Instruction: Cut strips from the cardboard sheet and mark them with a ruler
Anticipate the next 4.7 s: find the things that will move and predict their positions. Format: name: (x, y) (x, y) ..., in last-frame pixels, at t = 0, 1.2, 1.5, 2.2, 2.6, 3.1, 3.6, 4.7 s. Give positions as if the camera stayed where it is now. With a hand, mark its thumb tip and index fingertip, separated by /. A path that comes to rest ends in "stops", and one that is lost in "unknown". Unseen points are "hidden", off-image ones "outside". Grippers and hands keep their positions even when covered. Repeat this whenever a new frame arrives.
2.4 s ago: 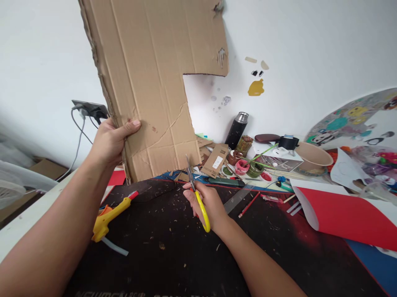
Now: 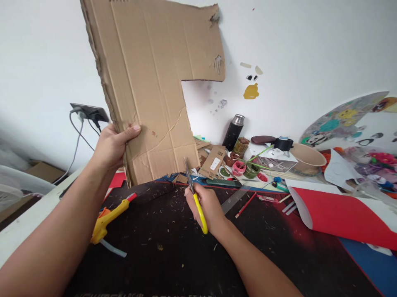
left hand: (145, 129)/(135, 128) (145, 129)/(135, 126) (145, 130)/(134, 127) (151, 135)/(141, 131) stops
right hand: (185, 190)/(188, 200) (174, 202)/(182, 191) (175, 203)/(181, 191) (182, 190)/(188, 195) (187, 187)/(192, 197) (190, 187)/(191, 196) (186, 188)/(190, 195) (175, 201)/(183, 193)

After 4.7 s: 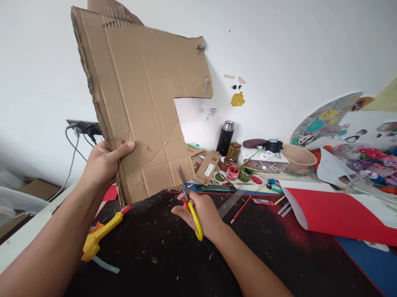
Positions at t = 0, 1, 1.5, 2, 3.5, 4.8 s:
large brown cardboard sheet: (144, 101) (151, 104) (152, 106) (152, 106) (145, 101) (155, 108)
left hand: (141, 145)/(131, 143) (144, 146)/(134, 145) (145, 147)/(137, 146) (145, 148)/(138, 146) (139, 142)/(131, 141) (148, 148)/(141, 148)
right hand: (167, 210)/(177, 202) (170, 206)/(180, 205) (172, 204)/(183, 207) (178, 200)/(184, 204) (171, 208)/(174, 203) (171, 205)/(179, 209)

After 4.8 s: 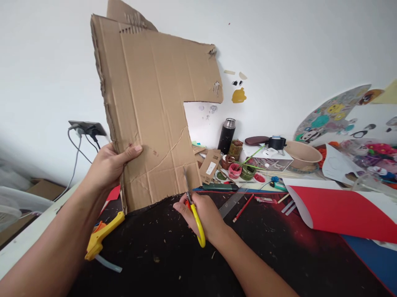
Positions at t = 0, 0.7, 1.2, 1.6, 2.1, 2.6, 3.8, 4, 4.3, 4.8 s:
right hand: (172, 204)/(181, 208) (178, 199)/(184, 206) (183, 197)/(185, 205) (182, 199)/(184, 205) (168, 213)/(177, 204) (173, 206)/(181, 207) (184, 199)/(184, 206) (183, 199)/(184, 206) (176, 204)/(181, 209) (171, 207)/(179, 204)

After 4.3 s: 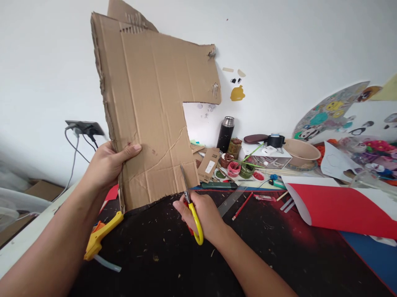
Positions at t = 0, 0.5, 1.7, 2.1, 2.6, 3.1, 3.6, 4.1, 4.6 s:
left hand: (145, 147)/(138, 144) (146, 148)/(140, 146) (149, 148)/(142, 145) (149, 149)/(141, 147) (149, 149)/(141, 147) (150, 152)/(141, 146) (151, 152)/(144, 147) (154, 154)/(145, 147) (152, 150)/(145, 147)
right hand: (175, 203)/(180, 208) (170, 206)/(178, 203) (183, 195)/(185, 208) (183, 195)/(185, 207) (182, 197)/(186, 208) (171, 206)/(181, 201) (178, 197)/(187, 208) (176, 200)/(185, 207) (181, 200)/(187, 210)

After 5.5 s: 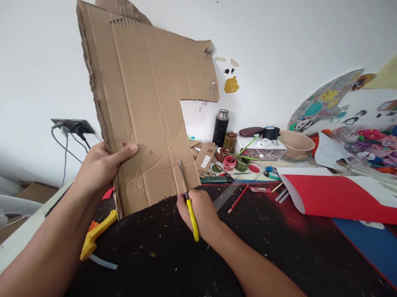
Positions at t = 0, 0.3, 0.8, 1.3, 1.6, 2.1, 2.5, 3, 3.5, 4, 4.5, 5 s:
large brown cardboard sheet: (148, 106) (149, 105) (148, 105) (142, 96) (125, 77) (115, 88) (148, 105) (149, 108) (148, 109) (101, 76) (95, 79) (88, 78)
scissors with yellow and red handles: (188, 200) (188, 201) (188, 200) (186, 197) (185, 200) (201, 187) (204, 186) (202, 187) (202, 186) (205, 182) (187, 198) (185, 199)
left hand: (143, 148)/(135, 144) (142, 147)/(134, 145) (143, 146)/(133, 145) (134, 142)/(127, 140) (115, 131)/(105, 130) (111, 130)/(101, 132) (136, 143)/(129, 141) (133, 144)/(129, 142) (133, 144)/(128, 142) (116, 132)/(106, 131) (108, 129)/(98, 129) (103, 127)/(91, 129)
right hand: (179, 196)/(180, 205) (178, 195)/(180, 205) (178, 196)/(181, 207) (173, 195)/(177, 204) (171, 200)/(171, 203) (191, 177)/(186, 183) (187, 178)/(192, 187) (182, 181)/(192, 192) (183, 180)/(193, 192) (194, 172)/(191, 182) (177, 202)/(168, 197) (171, 208)/(166, 199)

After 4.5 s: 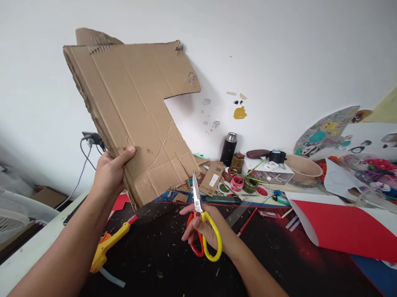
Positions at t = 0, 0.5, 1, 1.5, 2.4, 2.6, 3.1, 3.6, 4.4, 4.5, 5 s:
large brown cardboard sheet: (138, 111) (134, 110) (142, 114) (171, 130) (181, 139) (182, 139) (181, 144) (181, 149) (187, 155) (185, 152) (122, 98)
scissors with yellow and red handles: (199, 215) (197, 217) (194, 219) (215, 202) (213, 204) (214, 204) (210, 210) (210, 210) (218, 200) (218, 200) (207, 211)
left hand: (140, 148)/(131, 147) (137, 146)/(127, 147) (141, 148)/(133, 148) (156, 160)/(150, 159) (161, 173)/(159, 170) (163, 176)/(164, 170) (157, 174)/(160, 168) (157, 175)/(161, 168) (169, 182)/(169, 178) (167, 179)/(168, 175) (140, 154)/(133, 136)
right hand: (193, 218)/(180, 214) (186, 224)/(178, 215) (180, 230)/(175, 213) (206, 193)/(200, 203) (196, 199)/(202, 209) (196, 200)/(201, 211) (190, 210)/(198, 216) (188, 211)/(199, 213) (199, 200)/(204, 195) (200, 198)/(203, 196) (199, 209)/(188, 209)

